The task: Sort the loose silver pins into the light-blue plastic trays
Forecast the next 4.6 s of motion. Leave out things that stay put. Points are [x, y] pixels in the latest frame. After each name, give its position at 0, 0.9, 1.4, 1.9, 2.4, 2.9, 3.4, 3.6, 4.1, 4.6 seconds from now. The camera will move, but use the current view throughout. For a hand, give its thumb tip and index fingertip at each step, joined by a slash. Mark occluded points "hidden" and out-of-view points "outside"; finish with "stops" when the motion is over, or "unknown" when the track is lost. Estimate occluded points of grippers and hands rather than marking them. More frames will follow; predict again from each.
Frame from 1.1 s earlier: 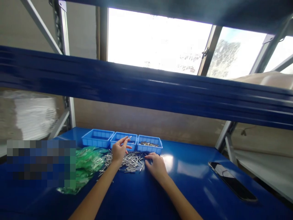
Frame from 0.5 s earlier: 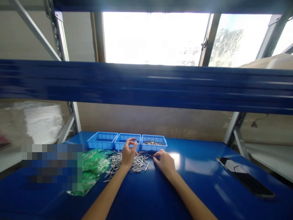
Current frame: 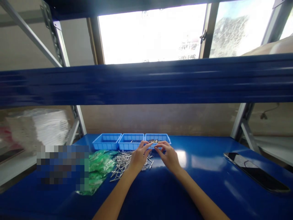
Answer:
silver pin: [152, 147] [153, 148] [138, 140] [138, 138] hidden hidden hidden hidden hidden hidden
silver pin: hidden hidden hidden [149, 166] [151, 151] [150, 151] [154, 152] [155, 149] [134, 140] hidden
left hand: [151, 149]/[153, 143] [152, 146]/[151, 146] [137, 139]/[138, 139] [139, 140]/[138, 137] [149, 145]/[148, 143] [151, 146]/[150, 147] [159, 157]/[157, 158] [155, 151]/[154, 152] [134, 139]/[133, 138] [135, 137]/[138, 141]
right hand: [156, 148]/[155, 149] [155, 147]/[154, 148] [151, 166]/[150, 160] [151, 167]/[152, 165] [154, 152]/[153, 153] [153, 151]/[155, 153] [153, 150]/[153, 152] [155, 146]/[156, 148] [151, 159]/[150, 155] [153, 159]/[154, 158]

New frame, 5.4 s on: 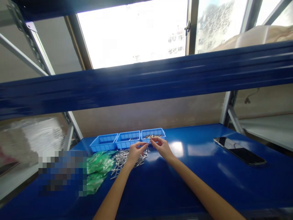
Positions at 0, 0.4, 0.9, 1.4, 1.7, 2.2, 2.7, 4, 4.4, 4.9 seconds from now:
silver pin: [150, 142] [147, 142] [132, 137] hidden hidden hidden hidden hidden hidden hidden
silver pin: hidden hidden hidden [148, 154] [149, 153] [150, 151] [149, 144] [148, 142] [148, 145] [133, 137]
left hand: [149, 144]/[148, 145] [147, 141]/[146, 143] [132, 137]/[132, 135] [138, 139]/[139, 133] [147, 146]/[150, 143] [148, 148]/[150, 144] [148, 147]/[149, 145] [146, 142]/[145, 143] [148, 145]/[147, 147] [133, 137]/[134, 137]
right hand: [151, 141]/[150, 141] [150, 142]/[149, 143] [149, 155]/[146, 150] [150, 154]/[148, 154] [152, 153]/[150, 151] [151, 151]/[151, 153] [150, 144]/[150, 144] [150, 143]/[149, 143] [151, 144]/[150, 144] [151, 154]/[151, 152]

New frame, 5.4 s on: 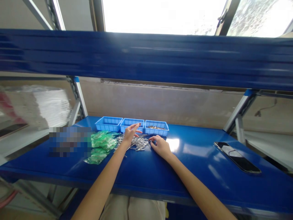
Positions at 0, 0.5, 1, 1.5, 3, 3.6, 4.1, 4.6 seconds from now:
silver pin: hidden [150, 141] [151, 136] [150, 136] [158, 147] [154, 147] [157, 151] [157, 151]
left hand: [139, 124]/[141, 124] [145, 130]/[147, 133] [150, 136]/[152, 136] [151, 151]/[155, 147] [153, 159]/[155, 150] [152, 147]/[154, 147] [153, 141]/[153, 145] [138, 125]/[141, 130]
right hand: [152, 143]/[149, 141] [152, 142]/[150, 138] [152, 138]/[152, 134] [152, 138]/[149, 136] [158, 144]/[157, 141] [158, 152]/[152, 146] [157, 150]/[151, 143] [152, 146]/[151, 143]

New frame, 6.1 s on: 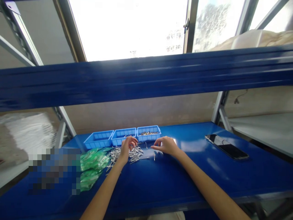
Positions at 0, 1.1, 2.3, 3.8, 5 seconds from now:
silver pin: [155, 157] [155, 157] [152, 150] [146, 146] [126, 134]
left hand: [133, 138]/[136, 143] [146, 151]/[145, 149] [143, 147]/[146, 147] [148, 146]/[148, 147] [129, 137]/[128, 130]
right hand: [152, 148]/[155, 148] [151, 156]/[150, 154] [154, 152]/[154, 149] [148, 144]/[147, 144] [151, 151]/[148, 149]

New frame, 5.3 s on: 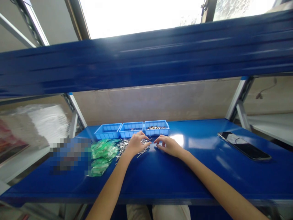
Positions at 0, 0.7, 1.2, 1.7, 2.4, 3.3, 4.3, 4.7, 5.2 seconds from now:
silver pin: [155, 145] [153, 144] [153, 144] [153, 141] [149, 136] hidden hidden hidden hidden
left hand: [150, 142]/[149, 140] [151, 145]/[150, 145] [150, 143]/[149, 145] [153, 141]/[151, 142] [147, 134]/[146, 135] [134, 129]/[131, 124] [150, 140]/[150, 141] [150, 141]/[150, 143] [149, 138]/[149, 139]
right hand: [158, 146]/[155, 144] [158, 145]/[156, 145] [159, 145]/[156, 143] [156, 141]/[156, 141] [155, 144]/[154, 141] [148, 157]/[146, 146] [154, 144]/[153, 145] [154, 139]/[153, 139] [154, 138]/[153, 138]

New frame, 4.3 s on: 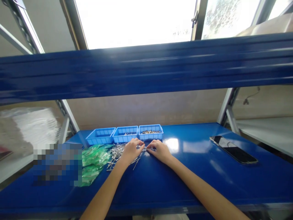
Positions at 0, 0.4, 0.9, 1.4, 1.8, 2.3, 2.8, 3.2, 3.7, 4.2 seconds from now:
silver pin: [146, 148] [145, 146] [145, 143] [147, 141] [129, 134] [127, 134] hidden hidden hidden hidden
silver pin: hidden hidden hidden hidden hidden hidden hidden [137, 145] [142, 143] [146, 143]
left hand: [144, 145]/[144, 146] [144, 147]/[144, 148] [143, 143]/[143, 144] [144, 141]/[143, 144] [130, 133]/[130, 137] [128, 135]/[128, 135] [127, 133]/[129, 133] [136, 144]/[133, 146] [141, 144]/[140, 145] [145, 141]/[144, 143]
right hand: [148, 149]/[147, 150] [148, 144]/[147, 145] [148, 143]/[147, 143] [151, 140]/[150, 140] [151, 146]/[152, 144] [150, 150]/[150, 147] [151, 149]/[149, 147] [151, 149]/[149, 148] [148, 148]/[147, 139] [147, 145]/[147, 145]

